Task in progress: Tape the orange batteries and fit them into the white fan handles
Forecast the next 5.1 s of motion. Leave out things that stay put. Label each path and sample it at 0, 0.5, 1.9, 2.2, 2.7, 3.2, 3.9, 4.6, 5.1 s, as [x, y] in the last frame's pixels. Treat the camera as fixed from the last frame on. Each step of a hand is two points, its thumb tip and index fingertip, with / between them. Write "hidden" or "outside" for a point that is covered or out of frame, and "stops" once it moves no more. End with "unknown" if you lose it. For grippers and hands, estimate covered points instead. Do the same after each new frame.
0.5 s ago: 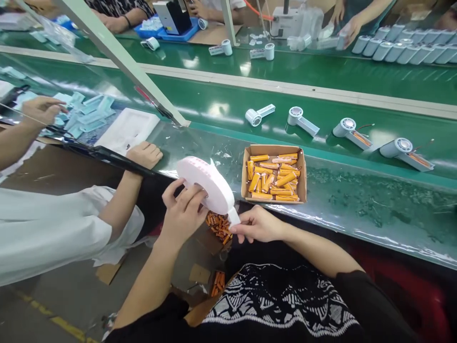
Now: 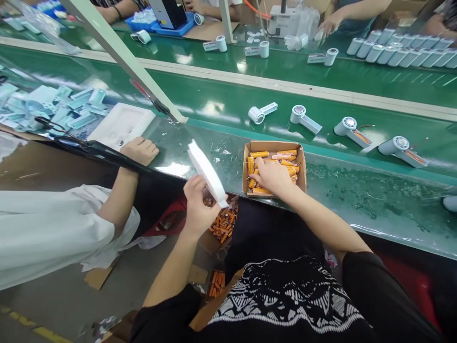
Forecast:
white foam tape roll: [208, 174] [232, 184] [200, 169] [210, 172] [205, 171] [205, 171] [205, 171] [205, 171] [201, 171]
orange battery: hidden [285, 171] [400, 159] [437, 203] outside [415, 125] [370, 125] [368, 132] [378, 130]
white handheld fan body: [304, 118] [304, 118] [304, 118] [304, 118] [340, 124] [341, 128] [351, 128] [365, 120] [370, 123]
left hand: [222, 197]/[207, 178] [228, 201]/[239, 188] [217, 192]/[214, 176] [230, 163]/[226, 156] [325, 131]/[328, 128] [319, 130]/[324, 135] [334, 134]/[335, 135] [340, 124]/[345, 117] [204, 187]/[203, 174]
right hand: [251, 175]/[257, 166] [285, 180]/[290, 175] [381, 167]/[410, 154] [383, 211]/[403, 208] [380, 216]/[394, 211] [375, 142]/[383, 128] [351, 139]/[351, 130] [351, 141]/[349, 136] [353, 197]/[350, 214]

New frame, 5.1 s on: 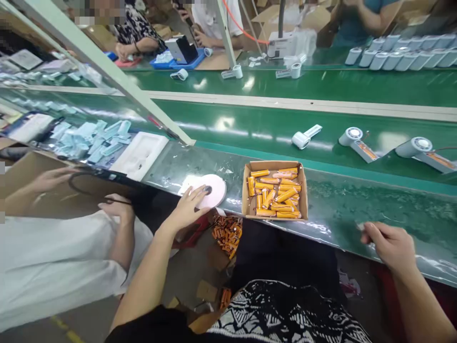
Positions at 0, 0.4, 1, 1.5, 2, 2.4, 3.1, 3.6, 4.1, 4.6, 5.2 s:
white foam tape roll: [206, 191] [219, 207] [214, 205] [235, 206] [238, 210] [250, 211] [247, 211] [257, 213] [213, 189] stops
orange battery: hidden hidden hidden [280, 185] [285, 175] [285, 196] [278, 208] [297, 199] [395, 203] outside [439, 176]
white handheld fan body: [306, 137] [306, 137] [306, 137] [306, 137] [306, 137] [306, 137] [306, 137] [306, 137] [306, 137] [366, 143] [355, 141]
left hand: [208, 208]/[209, 194] [215, 221]/[216, 213] [230, 221]/[215, 202] [234, 224]/[236, 212] [241, 230]/[241, 217] [240, 228]/[252, 219] [232, 228]/[252, 216] [254, 235]/[272, 230] [214, 201]/[213, 186] [357, 155]/[356, 142] [339, 151]/[341, 145]
right hand: [362, 224]/[363, 242] [245, 253]/[242, 227] [258, 189]/[259, 183] [282, 179]/[277, 170] [286, 171]/[286, 164] [291, 205]/[301, 200] [280, 221]/[284, 204] [301, 201]/[309, 185] [390, 209]/[407, 202] outside [425, 174]/[427, 169]

